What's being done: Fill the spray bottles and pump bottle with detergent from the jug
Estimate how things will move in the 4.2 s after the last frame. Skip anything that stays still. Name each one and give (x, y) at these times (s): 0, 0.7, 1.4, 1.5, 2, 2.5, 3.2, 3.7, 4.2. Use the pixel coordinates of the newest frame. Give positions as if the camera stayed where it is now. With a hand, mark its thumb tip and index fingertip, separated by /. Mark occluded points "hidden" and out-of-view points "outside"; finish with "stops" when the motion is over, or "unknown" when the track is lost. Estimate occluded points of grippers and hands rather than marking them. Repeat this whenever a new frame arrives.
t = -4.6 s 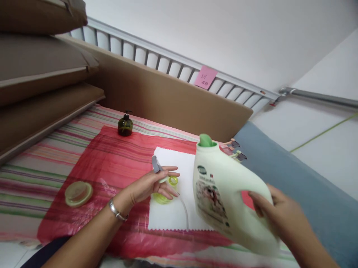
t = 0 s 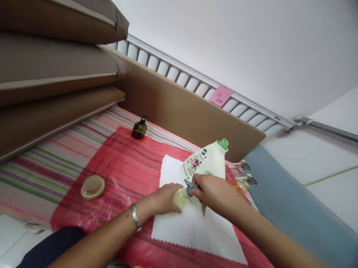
yellow translucent spray bottle body: (178, 199) (180, 198) (178, 199) (173, 207) (172, 207) stops
left hand: (181, 214)/(186, 189) (189, 215)/(188, 189) (193, 206)/(190, 192) (192, 206)/(194, 197) (191, 209)/(192, 192) (190, 206)/(189, 190) (188, 208)/(190, 190) (189, 212)/(194, 199) (190, 211)/(192, 190)
right hand: (192, 190)/(197, 190) (190, 190)/(195, 190) (191, 193)/(193, 192) stops

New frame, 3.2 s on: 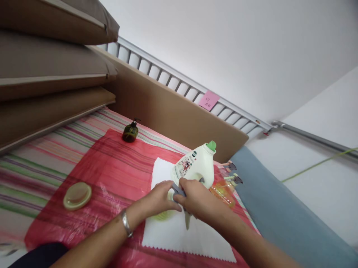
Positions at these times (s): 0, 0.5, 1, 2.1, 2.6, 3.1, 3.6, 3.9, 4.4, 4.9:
yellow translucent spray bottle body: (163, 212) (158, 211) (159, 213) (250, 245) (252, 231) (253, 222) (253, 216) stops
gray trigger spray head with tube: (179, 194) (177, 195) (179, 192) (272, 237) (271, 226) (269, 219) (268, 214) stops
amber translucent spray bottle: (223, 195) (223, 195) (223, 195) (223, 195) (223, 195) (223, 195) (223, 195) (223, 195) (212, 190) (218, 193)
left hand: (178, 211)/(180, 192) (179, 215)/(184, 202) (180, 214)/(182, 192) (171, 190)/(171, 181) (168, 194)/(168, 186) (165, 195)/(165, 187) (164, 193)/(164, 185) (164, 193)/(164, 185) (159, 190)/(160, 183) (161, 190)/(162, 182)
right hand: (179, 197)/(179, 194) (178, 197)/(179, 196) (178, 195)/(180, 195) (253, 217)/(261, 222) unknown

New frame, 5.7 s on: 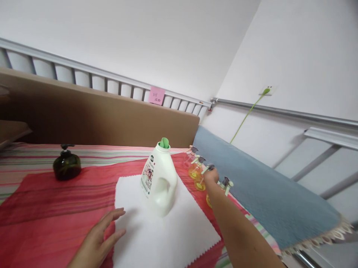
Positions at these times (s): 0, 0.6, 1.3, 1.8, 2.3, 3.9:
left hand: (122, 226)/(124, 212) (122, 227)/(124, 212) (122, 228)/(124, 214) (123, 229)/(124, 216) (123, 229)/(125, 215) (119, 236)/(121, 215)
right hand: (205, 169)/(208, 169) (204, 171)/(207, 171) (205, 171)/(208, 171) (204, 170)/(207, 171) (201, 170)/(205, 167) (181, 164)/(178, 158)

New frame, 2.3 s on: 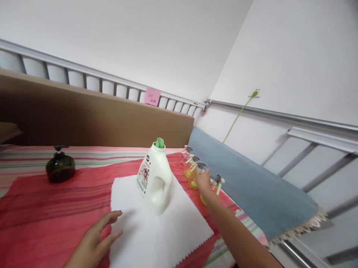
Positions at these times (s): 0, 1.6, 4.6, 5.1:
dark green pump bottle: (60, 167) (60, 167) (111, 239) (112, 231)
left hand: (120, 228)/(121, 215) (116, 234)/(117, 215) (67, 237)/(76, 227) (49, 230)/(60, 223)
right hand: (196, 169)/(199, 166) (175, 164)/(173, 158) (126, 257)/(112, 224) (113, 262)/(121, 218)

